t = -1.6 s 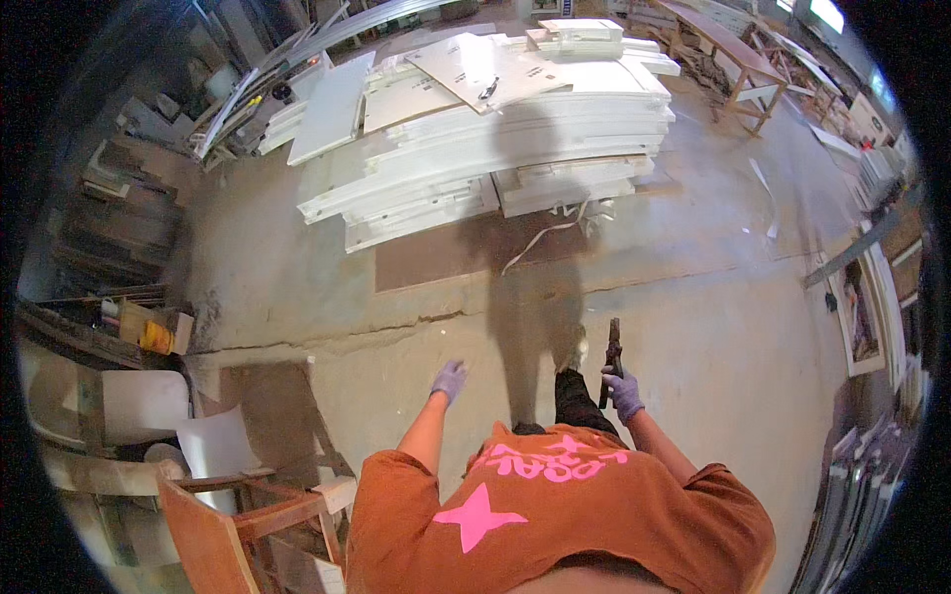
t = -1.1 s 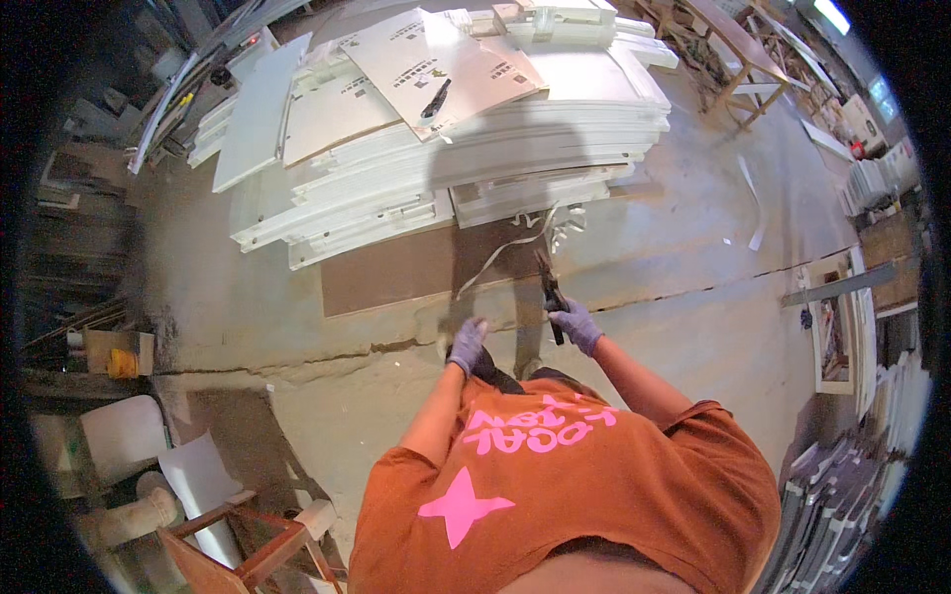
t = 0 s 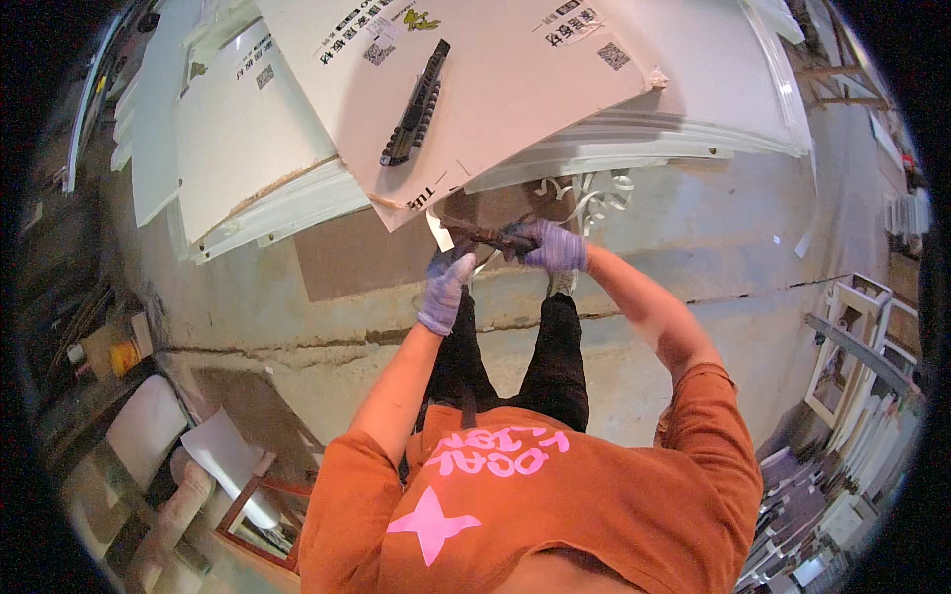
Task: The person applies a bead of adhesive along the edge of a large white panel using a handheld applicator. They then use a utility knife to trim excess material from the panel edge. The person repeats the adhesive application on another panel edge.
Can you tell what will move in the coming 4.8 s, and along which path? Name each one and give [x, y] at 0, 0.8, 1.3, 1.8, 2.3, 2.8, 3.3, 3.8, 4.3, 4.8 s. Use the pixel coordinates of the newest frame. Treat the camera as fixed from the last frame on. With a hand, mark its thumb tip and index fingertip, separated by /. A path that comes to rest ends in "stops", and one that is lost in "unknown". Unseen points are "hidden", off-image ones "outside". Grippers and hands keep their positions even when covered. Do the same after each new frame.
black-handled pliers: [495, 238] [461, 216] [456, 228] [467, 210] [468, 220] [477, 222] [482, 202] [479, 209] [503, 192] [489, 193]
white edge banding strip: [440, 233] [443, 234] [443, 222] [443, 211] [460, 215] [452, 211] [460, 200] [472, 203] [484, 195] [478, 191]
left hand: [468, 259]/[470, 246] [452, 228]/[437, 221] [464, 237]/[445, 221] [482, 200]/[475, 190] [434, 208]/[434, 194] [464, 224]/[465, 213] [496, 199]/[489, 188] [505, 213]/[495, 206] [522, 203]/[511, 194] [513, 174]/[499, 168]
right hand: [521, 261]/[504, 246] [471, 223]/[489, 183] [462, 254]/[451, 220] [464, 226]/[477, 196] [459, 223]/[474, 205] [500, 266]/[454, 215] [489, 211]/[517, 186] [471, 230]/[472, 206] [500, 214]/[505, 191] [499, 184]/[507, 178]

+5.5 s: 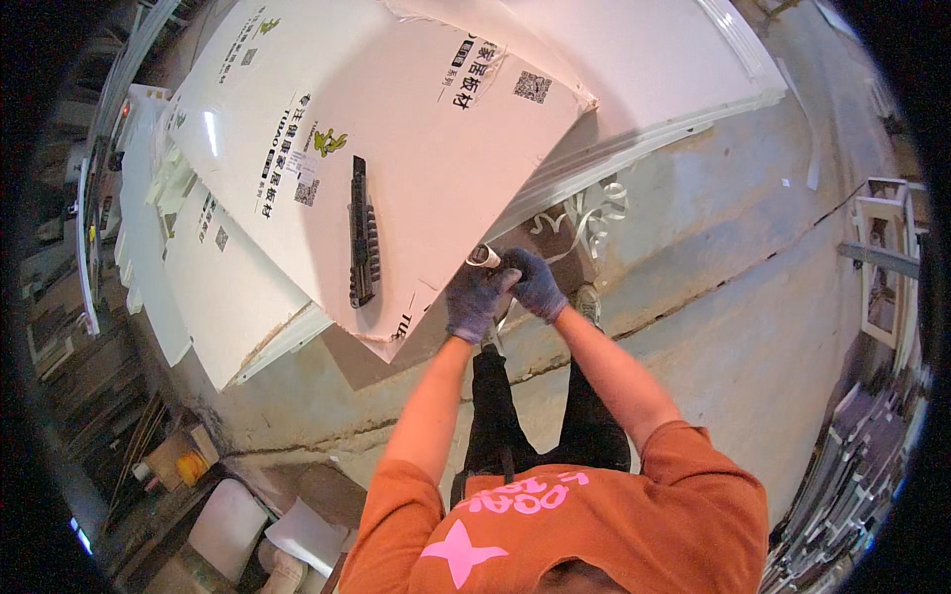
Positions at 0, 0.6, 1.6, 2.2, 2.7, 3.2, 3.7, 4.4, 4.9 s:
black-handled pliers: [493, 264] [502, 245] [477, 276] [487, 271] [482, 268] [504, 250] [502, 248] [521, 230] [548, 234]
white edge banding strip: [483, 257] [493, 244] [456, 286] [457, 278] [467, 264] [482, 245] [489, 237] [499, 218] [521, 199]
left hand: [517, 274]/[498, 265] [517, 241]/[494, 236] [391, 294]/[413, 274] [487, 277]/[469, 271] [500, 259]/[482, 258] [515, 254]/[498, 245] [523, 244]/[507, 239] [541, 217]/[526, 217] [556, 233]/[551, 210]
right hand: [493, 285]/[496, 253] [509, 231]/[506, 223] [494, 293]/[477, 260] [483, 290]/[484, 249] [476, 278]/[476, 259] [495, 262]/[496, 228] [495, 266]/[497, 240] [529, 230]/[540, 214] [562, 277]/[531, 250]

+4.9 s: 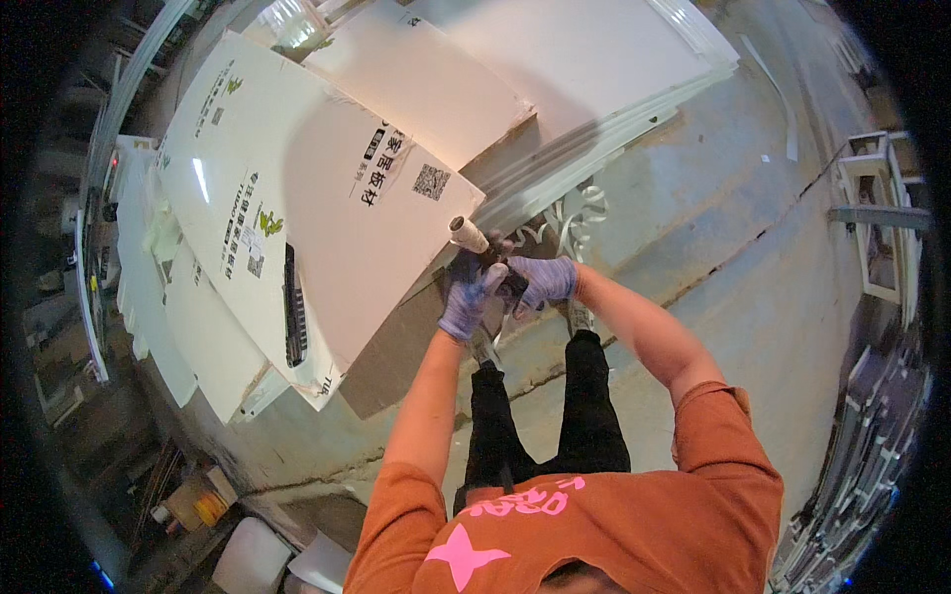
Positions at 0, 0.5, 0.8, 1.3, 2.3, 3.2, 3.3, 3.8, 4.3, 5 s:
black-handled pliers: [498, 266] [488, 242] [501, 242] [514, 233] [558, 311] [539, 448] [544, 448] [534, 433] [530, 441] [611, 350]
white edge banding strip: [468, 233] [470, 228] [478, 222] [486, 213] [532, 245] [482, 378] [482, 377] [465, 357] [475, 372] [562, 336]
left hand: [502, 265]/[498, 241] [503, 230]/[487, 232] [511, 240]/[499, 225] [538, 227]/[513, 228] [556, 285]/[541, 257] [473, 379]/[481, 358] [462, 378]/[460, 355] [449, 340]/[440, 328] [451, 327]/[460, 329] [567, 347]/[570, 326]
right hand: [517, 307]/[485, 282] [492, 242]/[502, 228] [494, 267]/[494, 231] [512, 233]/[502, 223] [556, 340]/[539, 321] [550, 453]/[549, 406] [558, 452]/[554, 413] [563, 438]/[560, 406] [581, 446]/[576, 422] [645, 349]/[628, 329]

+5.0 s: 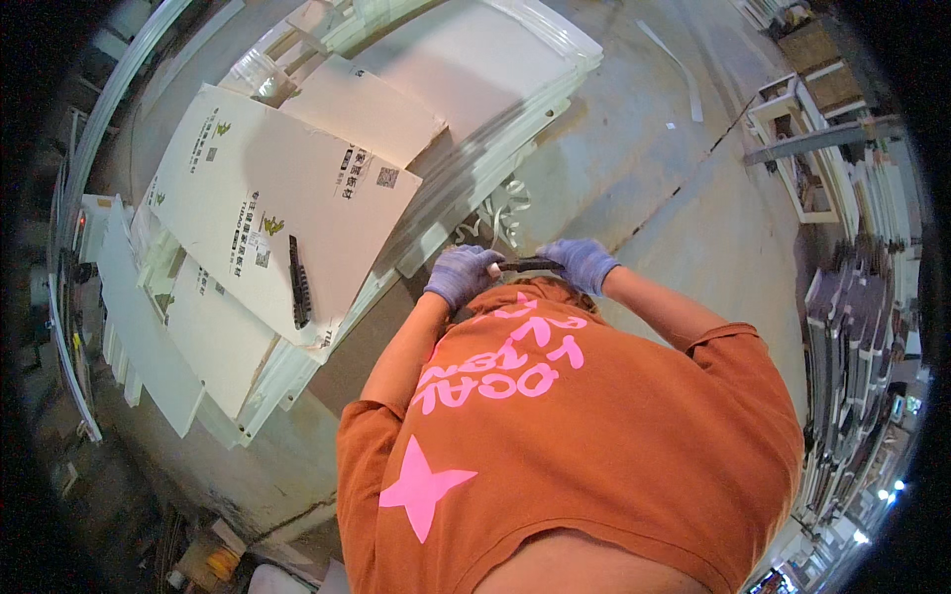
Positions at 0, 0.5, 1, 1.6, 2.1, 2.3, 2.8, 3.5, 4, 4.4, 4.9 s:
black-handled pliers: [528, 266] [570, 195] [486, 98] [475, 96] stops
black utility knife: [299, 282] [299, 282] [299, 282] [299, 282] [326, 275] [340, 309] [401, 274] [368, 319] [392, 326] [414, 252] [424, 372]
white panel with printed logos: [276, 212] [276, 212] [273, 208] [270, 203] [260, 214] [247, 240] [250, 239] [278, 324] [302, 282] [321, 209] [319, 206]
left hand: [498, 274]/[497, 260] [448, 278]/[430, 262] [440, 280]/[412, 266] [338, 335]/[341, 331] [333, 353]/[338, 347] [295, 388]/[301, 381] [369, 294]/[380, 287] [370, 478]/[373, 461] [301, 449]/[308, 439] [274, 364]/[283, 356] [265, 348]/[239, 327]
right hand: [557, 266]/[541, 255] [595, 210]/[587, 199] [492, 104]/[491, 107] [335, 259]/[319, 241] [326, 284]/[325, 265] [336, 299]/[320, 292] [386, 241]/[388, 226] [332, 296]/[337, 294] [370, 291]/[379, 292] [386, 214]/[402, 227] [433, 326]/[426, 341]

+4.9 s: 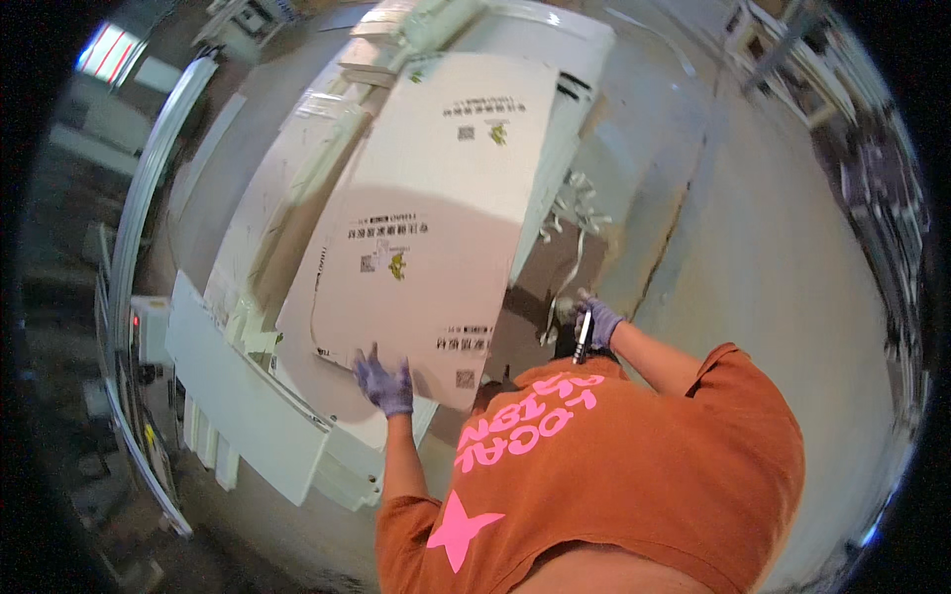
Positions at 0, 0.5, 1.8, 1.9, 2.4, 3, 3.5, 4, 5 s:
black utility knife: [584, 333] [520, 424] [466, 409] [466, 409] [465, 408] [465, 408] [465, 409] [465, 409] [472, 404]
white panel with printed logos: [428, 215] [431, 239] [432, 236] [431, 237] [430, 235] [430, 234] [430, 233] [429, 234] [422, 240]
left hand: [407, 360]/[372, 344] [361, 298]/[335, 280] stops
right hand: [578, 287]/[574, 306] [515, 416]/[514, 409] [458, 407]/[469, 393] [458, 406]/[468, 392] [457, 405]/[467, 392] [457, 406]/[465, 393] [457, 406]/[460, 397] [456, 398]/[457, 393] [470, 397]/[476, 391]

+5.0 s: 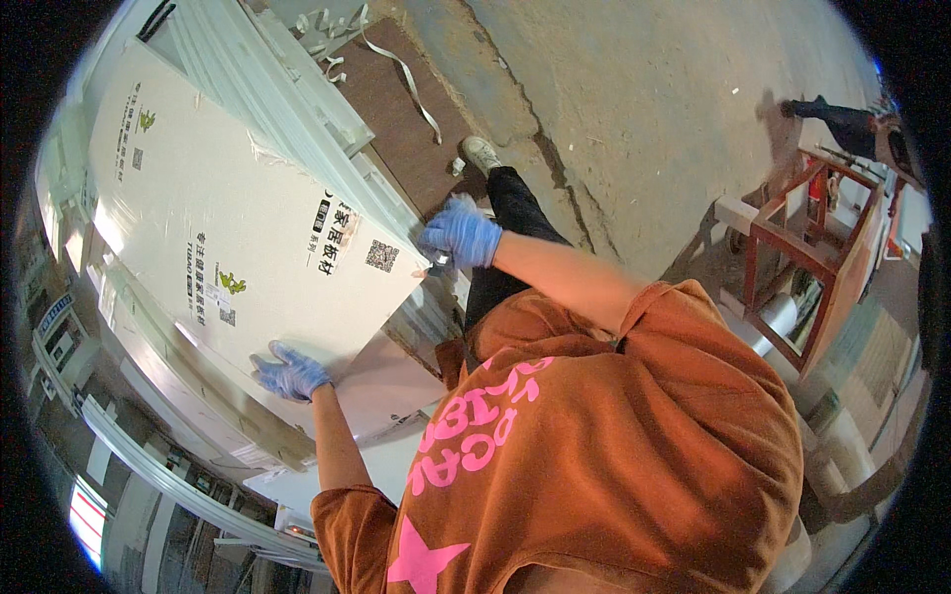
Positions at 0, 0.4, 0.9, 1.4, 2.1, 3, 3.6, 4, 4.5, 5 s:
right hand: [435, 253]/[431, 243] [441, 276]/[432, 271] [435, 270]/[427, 263] [439, 284]/[436, 277] [438, 281]/[432, 272] [436, 274]/[431, 269] [442, 258]/[430, 252] [434, 267]/[432, 262] [429, 272]/[431, 269] [428, 272]/[434, 269]

